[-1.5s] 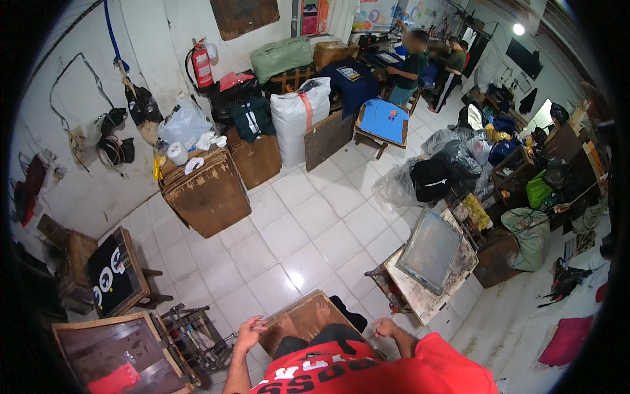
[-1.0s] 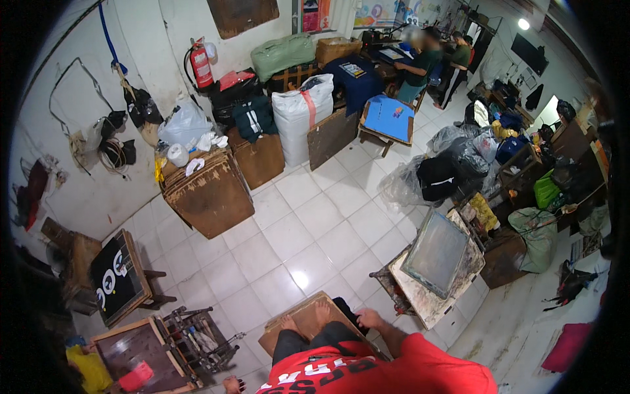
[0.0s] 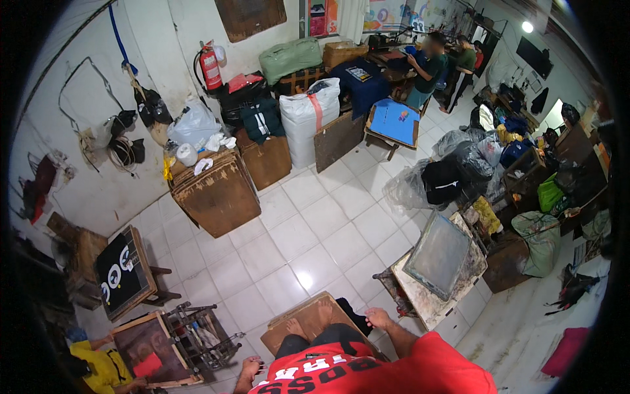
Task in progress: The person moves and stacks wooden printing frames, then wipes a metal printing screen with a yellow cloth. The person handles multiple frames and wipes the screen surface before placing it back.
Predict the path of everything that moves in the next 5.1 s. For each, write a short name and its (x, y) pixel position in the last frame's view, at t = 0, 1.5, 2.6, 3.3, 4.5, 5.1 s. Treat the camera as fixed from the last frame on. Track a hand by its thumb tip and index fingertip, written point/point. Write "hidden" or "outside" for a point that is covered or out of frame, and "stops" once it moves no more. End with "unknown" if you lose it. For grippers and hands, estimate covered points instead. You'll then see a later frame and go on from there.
left hand: (257, 359)/(257, 356) (247, 362)/(245, 358) (245, 358)/(248, 358) (247, 355)/(251, 350) (211, 339)/(210, 334) (245, 344)/(249, 339)
right hand: (369, 315)/(364, 314) (370, 319)/(368, 317) (364, 323)/(362, 327) (370, 327)/(367, 330) (357, 350)/(354, 352) (361, 348)/(358, 348)

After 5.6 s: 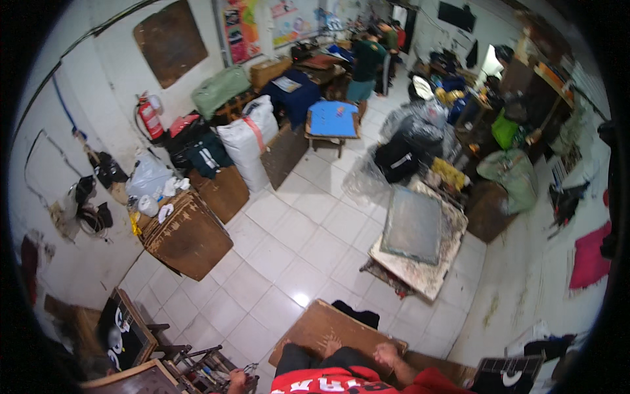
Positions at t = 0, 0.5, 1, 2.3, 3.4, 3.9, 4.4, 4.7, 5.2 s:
left hand: (244, 369)/(246, 366) (267, 295)/(268, 288) (321, 324)/(324, 321) (400, 330)/(399, 327) (438, 363)/(436, 362) outside outside outside outside
right hand: (378, 351)/(374, 351) (367, 392)/(365, 391) outside outside outside/(310, 391) (294, 371)/(296, 368) (333, 344)/(333, 343) (347, 316)/(347, 313) (372, 303)/(370, 308)

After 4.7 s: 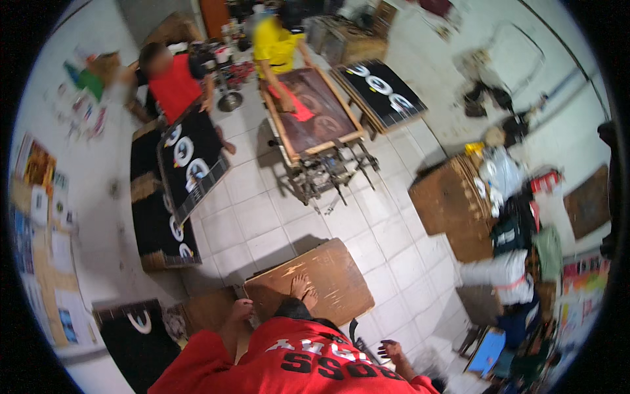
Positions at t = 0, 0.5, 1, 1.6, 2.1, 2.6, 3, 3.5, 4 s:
left hand: (250, 305)/(252, 301) (296, 266)/(298, 262) (316, 245)/(319, 240) (322, 256)/(324, 252) (323, 271)/(322, 271) (301, 266)/(303, 262) (292, 276)/(291, 267) (311, 355)/(309, 352) (322, 365)/(328, 362)
right hand: (384, 341)/(381, 340) (373, 358)/(368, 355) (378, 346)/(376, 344) (392, 352)/(384, 350) (393, 351)/(391, 349) (414, 328)/(409, 323) (405, 306)/(402, 306) (406, 251)/(403, 252) (337, 225)/(335, 224)

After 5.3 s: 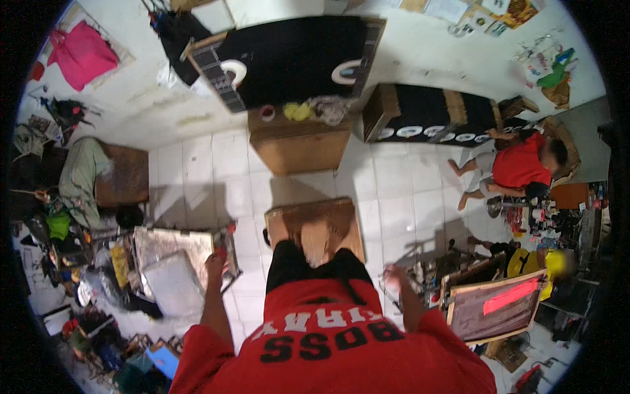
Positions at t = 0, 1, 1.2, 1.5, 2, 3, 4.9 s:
left hand: (222, 255)/(222, 253) (232, 234)/(238, 235) (227, 250)/(225, 245) (277, 249)/(278, 247) (325, 221)/(322, 222) (401, 322)/(405, 319) (305, 357)/(303, 354)
right hand: (389, 267)/(383, 264) (376, 290)/(375, 287) (373, 302)/(370, 302) (375, 318)/(373, 314) (313, 354)/(314, 349) (259, 323)/(260, 318) (308, 249)/(308, 247)

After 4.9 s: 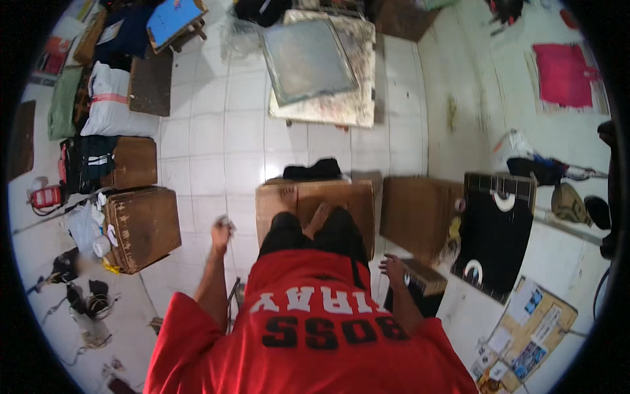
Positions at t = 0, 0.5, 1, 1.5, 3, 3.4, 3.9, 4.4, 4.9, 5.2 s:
left hand: (237, 235)/(236, 228) (266, 252)/(266, 248) (265, 249)/(261, 244) (263, 271)/(259, 265) (279, 270)/(275, 271) (296, 210)/(293, 213) (345, 118)/(344, 114) (363, 109)/(364, 96) (370, 115)/(371, 102) (381, 109)/(379, 99)
right hand: (388, 259)/(385, 255) (390, 266)/(386, 265) (395, 240)/(391, 238) (392, 258)/(388, 259) (369, 258)/(367, 255) (377, 273)/(372, 274) (387, 268)/(378, 268) (440, 243)/(439, 242) (435, 147)/(432, 148) (414, 129)/(411, 131)

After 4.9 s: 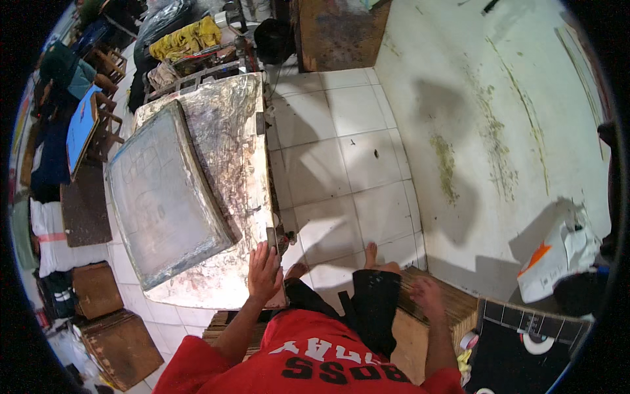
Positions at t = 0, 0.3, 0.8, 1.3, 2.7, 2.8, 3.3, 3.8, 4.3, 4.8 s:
yellow cloth: (185, 38) (185, 38) (185, 38) (185, 38) (185, 38) (185, 38) (185, 38) outside (151, 128) (162, 240)
left hand: (280, 272)/(273, 250) (294, 259)/(284, 243) (304, 230)/(293, 223) (324, 217)/(316, 215) (331, 233)/(331, 233) (327, 237)/(331, 236) (325, 194)/(326, 190) (233, 80)/(228, 85) (145, 121)/(148, 122) (213, 262)/(212, 276)
right hand: (420, 282)/(417, 280) (382, 243)/(377, 245) (396, 194)/(396, 196) (389, 158)/(390, 162) (334, 111)/(335, 109) (304, 76)/(304, 70) (197, 27)/(196, 24) outside (139, 98)/(139, 107) (177, 243)/(164, 246)

